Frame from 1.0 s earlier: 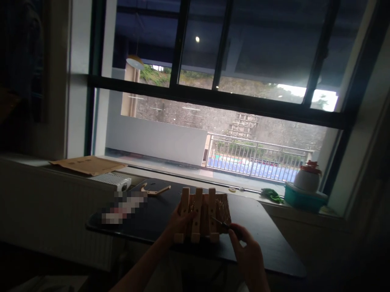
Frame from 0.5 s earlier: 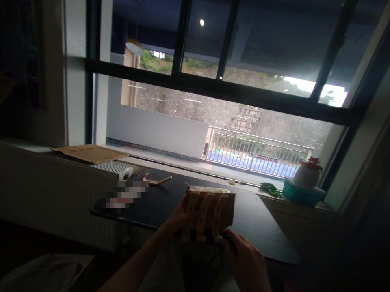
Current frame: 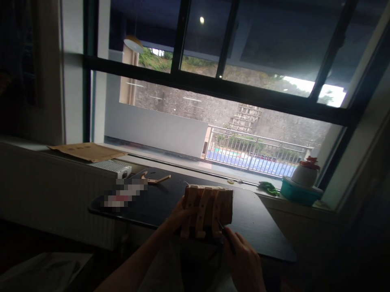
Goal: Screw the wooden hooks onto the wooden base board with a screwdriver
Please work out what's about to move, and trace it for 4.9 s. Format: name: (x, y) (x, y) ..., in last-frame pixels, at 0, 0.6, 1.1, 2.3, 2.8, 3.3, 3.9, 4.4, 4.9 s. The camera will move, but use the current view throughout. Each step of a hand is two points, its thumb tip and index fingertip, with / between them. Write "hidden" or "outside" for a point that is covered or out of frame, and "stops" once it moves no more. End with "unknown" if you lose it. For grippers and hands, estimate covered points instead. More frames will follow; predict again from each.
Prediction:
black-handled screwdriver: (226, 234) (222, 229) (225, 229) (224, 226) (229, 214) (223, 211) (223, 209) (225, 210) (229, 210)
right hand: (227, 239)/(223, 230) (227, 234)/(220, 226) (228, 232)/(222, 224) (229, 229)/(222, 226) (233, 219)/(228, 215) (227, 215)/(223, 213) (227, 214)/(221, 215) (227, 213)/(224, 212) (228, 208)/(227, 212)

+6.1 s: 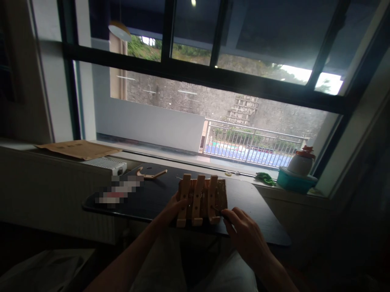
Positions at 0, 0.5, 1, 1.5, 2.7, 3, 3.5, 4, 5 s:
black-handled screwdriver: (223, 214) (219, 208) (221, 210) (221, 214) (218, 212) (223, 214) (216, 211) stops
right hand: (227, 219)/(221, 215) (226, 214)/(220, 218) (231, 215)/(224, 215) (226, 216)/(223, 220) (226, 219)/(219, 221) (225, 216)/(223, 216) (223, 221)/(219, 222) (223, 216)/(217, 213) (219, 221)/(215, 221)

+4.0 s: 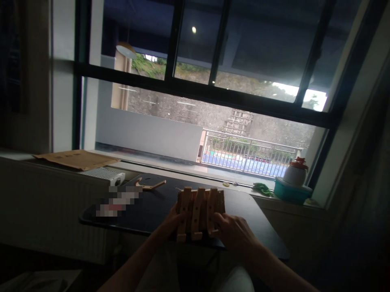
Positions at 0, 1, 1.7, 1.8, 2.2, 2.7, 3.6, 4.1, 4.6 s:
right hand: (222, 227)/(216, 224) (218, 232)/(214, 232) (225, 224)/(217, 224) (224, 225)/(217, 226) (220, 222)/(217, 223) (221, 225)/(214, 226) (219, 224)/(215, 226) (223, 222)/(215, 220) (219, 220)/(215, 221)

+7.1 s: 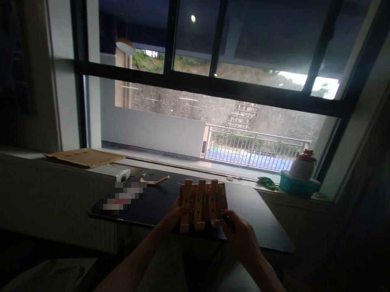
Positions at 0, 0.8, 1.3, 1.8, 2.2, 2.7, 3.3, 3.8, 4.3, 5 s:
black-handled screwdriver: (226, 219) (227, 217) (229, 218) (229, 220) (219, 217) (221, 216) (221, 215) (220, 218) (219, 215) (219, 215)

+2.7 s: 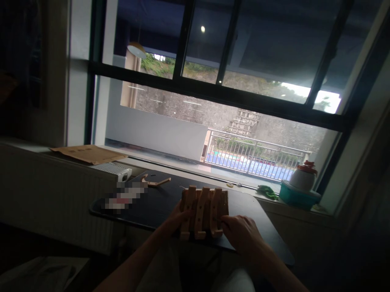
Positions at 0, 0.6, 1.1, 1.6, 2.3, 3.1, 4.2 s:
right hand: (226, 225)/(224, 230) (228, 226)/(223, 229) (223, 226)/(222, 227) (222, 224)/(221, 228) (223, 226)/(220, 230) (219, 231)/(217, 233) (223, 221)/(217, 225)

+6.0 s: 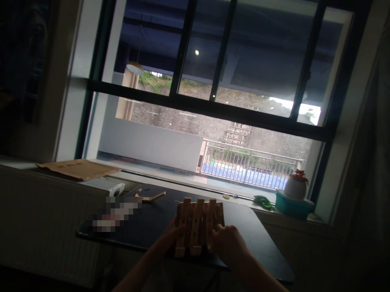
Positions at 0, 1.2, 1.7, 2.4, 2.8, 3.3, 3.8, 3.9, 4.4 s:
black-handled screwdriver: (213, 232) (217, 235) (222, 238) (223, 236) (219, 235) (223, 239) (215, 239) (217, 241) (218, 237)
right hand: (217, 240)/(214, 241) (221, 243)/(216, 244) (221, 240)/(218, 239) (222, 240)/(221, 242) (225, 239)/(219, 241) (221, 239)/(218, 241) (222, 248)/(215, 249) (221, 244)/(214, 247) (221, 239)/(216, 240)

